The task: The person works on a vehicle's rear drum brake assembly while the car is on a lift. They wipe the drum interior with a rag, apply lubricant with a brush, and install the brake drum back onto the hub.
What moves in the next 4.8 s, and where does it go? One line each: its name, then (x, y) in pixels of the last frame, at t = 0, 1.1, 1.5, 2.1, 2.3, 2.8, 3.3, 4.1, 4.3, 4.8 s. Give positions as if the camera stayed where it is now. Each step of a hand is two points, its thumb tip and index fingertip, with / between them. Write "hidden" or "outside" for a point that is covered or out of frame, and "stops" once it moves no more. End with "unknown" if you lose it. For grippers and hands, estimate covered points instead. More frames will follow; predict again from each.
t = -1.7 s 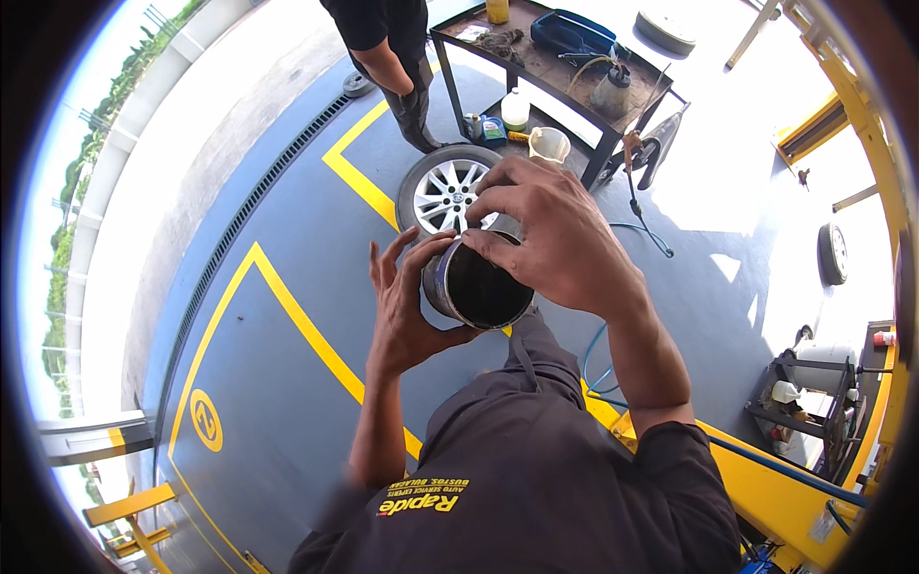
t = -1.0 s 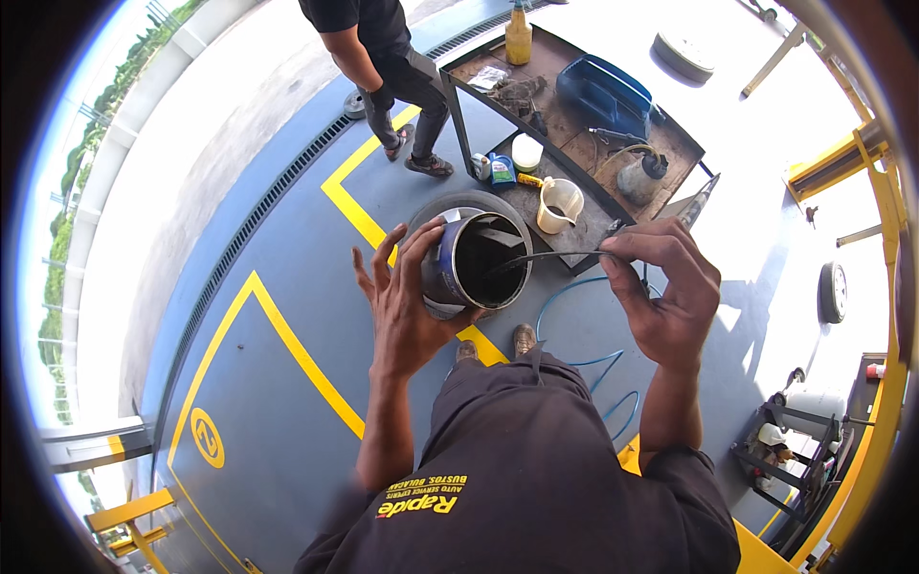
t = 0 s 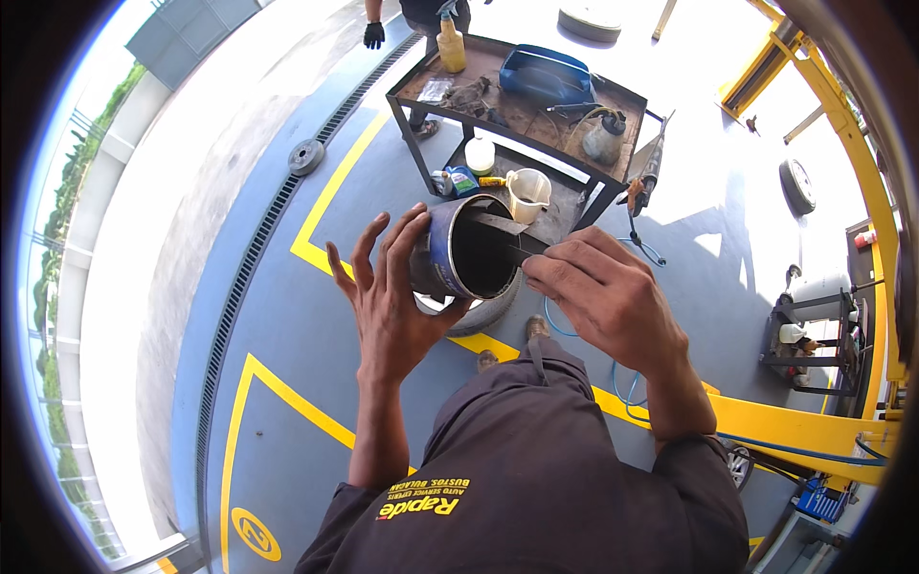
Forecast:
open blue grease can: (465, 250) (482, 246) (509, 257) (540, 283) (543, 284) (538, 276) (546, 209) (476, 94) (421, 71) (420, 69)
thin flat grease applicator strip: (523, 255) (522, 262) (547, 270) (580, 295) (586, 296) (609, 275) (592, 222) (541, 76) (515, 52) (469, 36)
left hand: (464, 299)/(427, 216) (483, 303)/(449, 214) (498, 309)/(470, 225) (521, 328)/(506, 244) (523, 329)/(509, 244) (525, 325)/(502, 240) (538, 270)/(519, 186) (492, 130)/(449, 103) (442, 95)/(403, 82) (431, 90)/(406, 73)
right hand: (546, 288)/(535, 266) (555, 296)/(535, 274) (573, 305)/(557, 284) (603, 321)/(589, 304) (610, 312)/(609, 299) (634, 267)/(632, 275) (607, 217)/(611, 221) (566, 66)/(562, 71) (542, 45)/(538, 47) (494, 16)/(490, 26)

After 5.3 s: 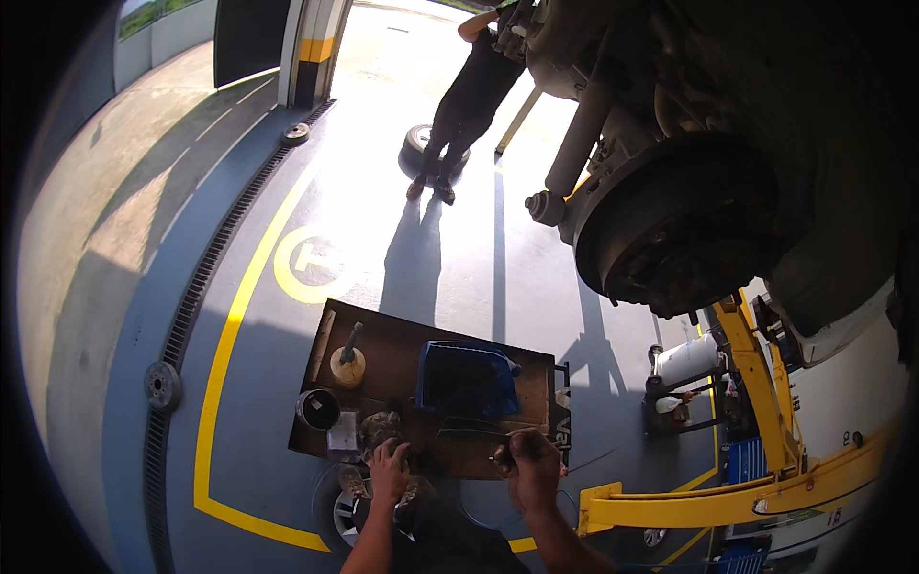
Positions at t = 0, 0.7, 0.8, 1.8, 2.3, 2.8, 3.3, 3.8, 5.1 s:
thin flat grease applicator strip: (478, 432) (615, 436) (611, 438) (774, 411) (819, 255) (807, 220) (793, 215) (774, 220) (770, 205)
left hand: (405, 464)/(405, 447) (398, 439)/(401, 425) (396, 432)/(397, 417) (547, 249)/(541, 291) unknown
right hand: (517, 436)/(509, 442) (643, 443)/(632, 451) (642, 445)/(631, 453) (791, 444)/(771, 440) (857, 311)/(835, 311) (849, 263)/(834, 266) (840, 248)/(828, 246) (836, 240)/(823, 237) (831, 218)/(821, 217)

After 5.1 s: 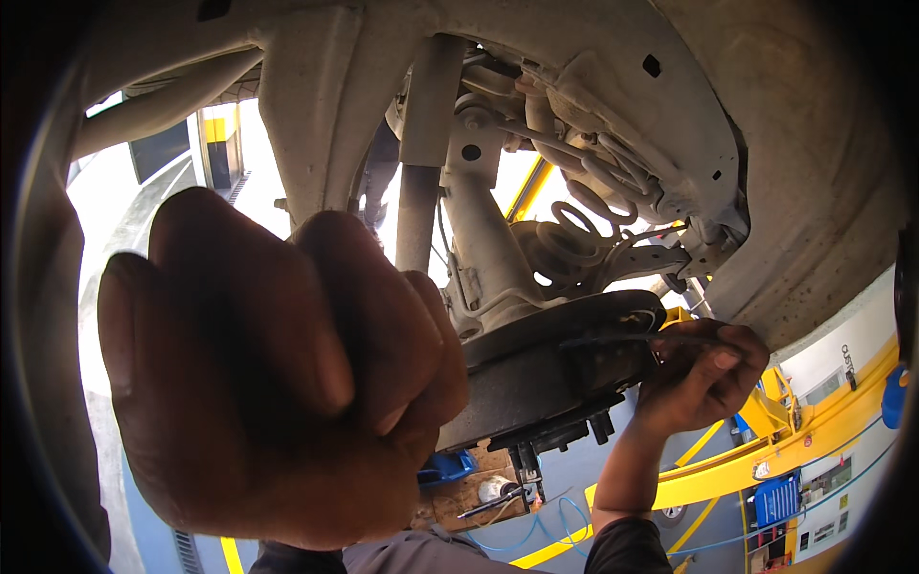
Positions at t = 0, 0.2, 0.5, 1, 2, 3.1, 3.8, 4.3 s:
thin flat grease applicator strip: (639, 339) (643, 335) (647, 331) (638, 329) (638, 332) (660, 354) (571, 427) (454, 432)
left hand: (142, 253)/(239, 345) (139, 273)/(239, 347) (148, 259)/(282, 344) (127, 285)/(274, 388) (147, 278)/(290, 383) (158, 243)/(289, 330) (229, 441)/(273, 449) (262, 438)/(296, 441)
right hand: (734, 352)/(729, 325) (730, 351)/(726, 325) (720, 343)/(717, 321) (694, 336)/(694, 316) (684, 334)/(687, 323) (746, 393)/(737, 371) (685, 514)/(713, 461) (527, 533)/(561, 495)

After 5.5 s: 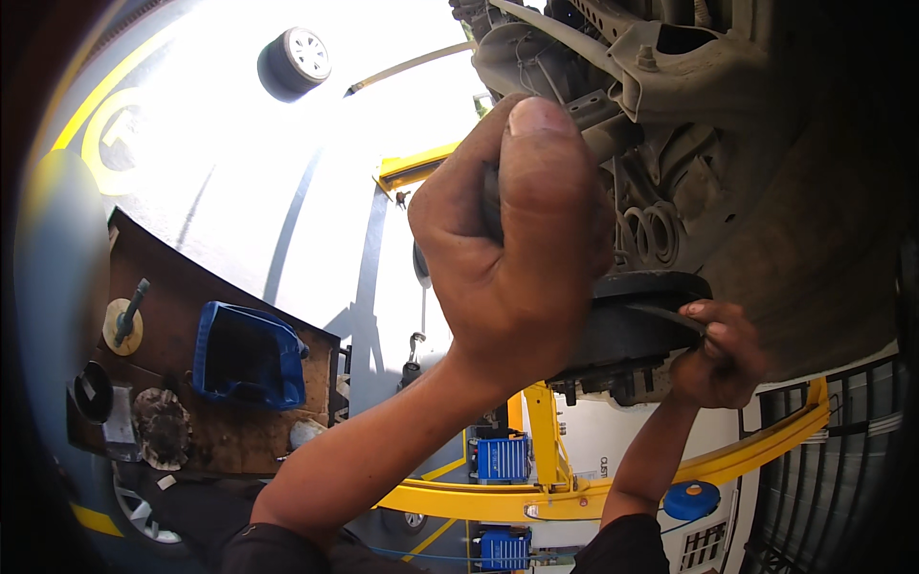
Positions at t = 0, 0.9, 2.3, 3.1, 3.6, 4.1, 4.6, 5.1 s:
thin flat grease applicator strip: (663, 314) (648, 318) (478, 428) (483, 393) (489, 373) (494, 362) stops
black and blue screwdriver: (495, 204) (510, 218) (448, 403) (423, 337) (426, 317) (418, 310) (422, 316) (422, 318)
left hand: (521, 82)/(550, 197) (508, 91)/(561, 205) (438, 408)/(401, 417) (418, 365)/(415, 318) (431, 347)/(433, 307) (439, 350)/(449, 307) (444, 331)/(456, 292) (427, 343)/(443, 304)
right hand: (711, 333)/(718, 325) (654, 335)/(653, 344) (508, 451)/(497, 450) (488, 426)/(482, 415) (485, 404)/(481, 392) (486, 394)/(482, 377) (489, 375)/(491, 364) (495, 373)/(495, 362)

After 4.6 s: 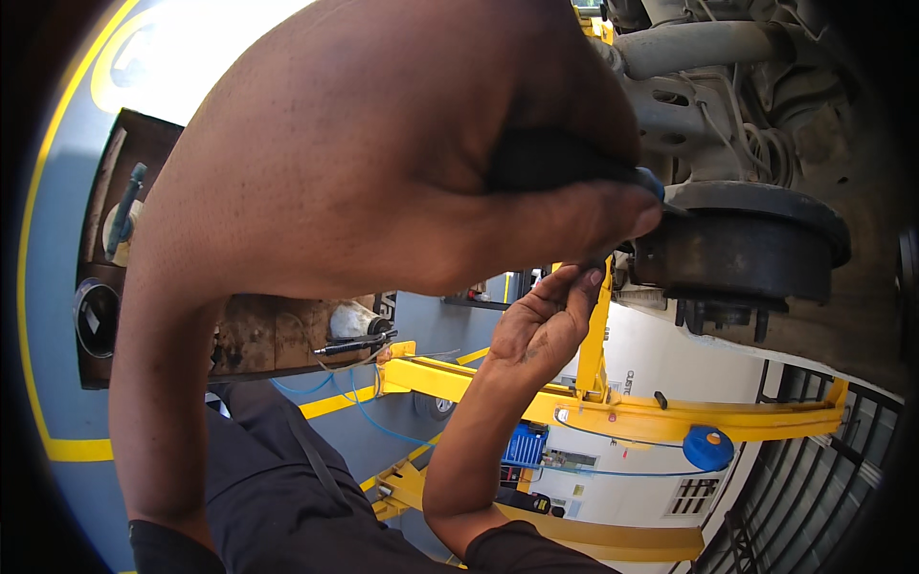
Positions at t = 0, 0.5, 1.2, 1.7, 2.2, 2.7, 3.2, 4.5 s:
thin flat grease applicator strip: (596, 261) (596, 262) (310, 306) (139, 338) (126, 306) (103, 310) (109, 309) (147, 307)
black and blue screwdriver: (596, 172) (598, 175) (625, 227) (171, 517) (162, 524) (111, 523) (94, 502) hidden
left hand: (640, 204)/(655, 147) (607, 220)/(631, 161) (570, 285)/(572, 220) (185, 529)/(163, 513) (170, 535)/(155, 525) (116, 531)/(105, 519) (99, 511)/(90, 499) unknown
right hand: (592, 274)/(592, 260) (599, 272)/(596, 258) (493, 329)/(485, 315) (177, 341)/(166, 328) (125, 311)/(123, 293) (116, 315)/(119, 306) (116, 312)/(119, 306) (174, 301)/(171, 303)

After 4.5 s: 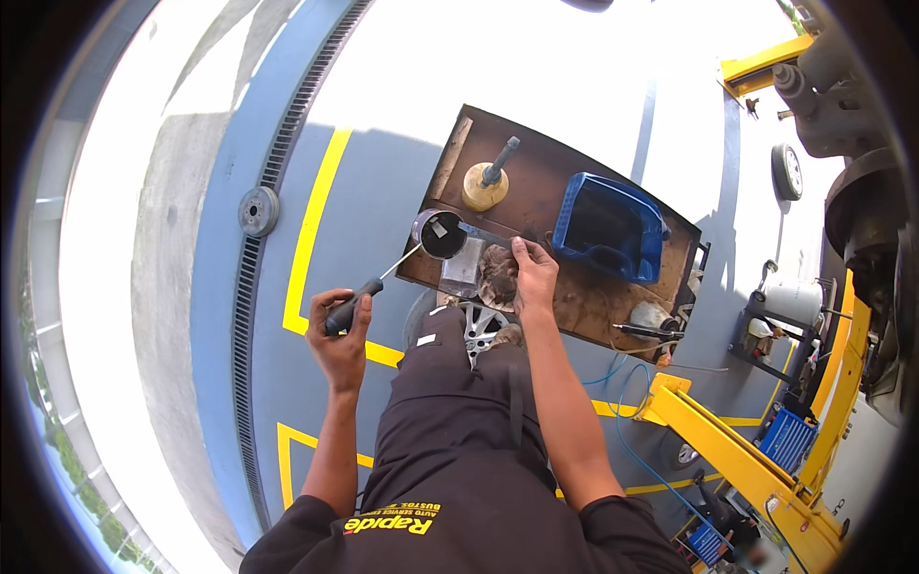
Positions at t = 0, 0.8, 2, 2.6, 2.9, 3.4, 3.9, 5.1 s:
thin flat grease applicator strip: (491, 237) (782, 414) hidden hidden hidden hidden hidden hidden
right hand: (516, 239)/(512, 241) (778, 449)/(778, 443) unknown

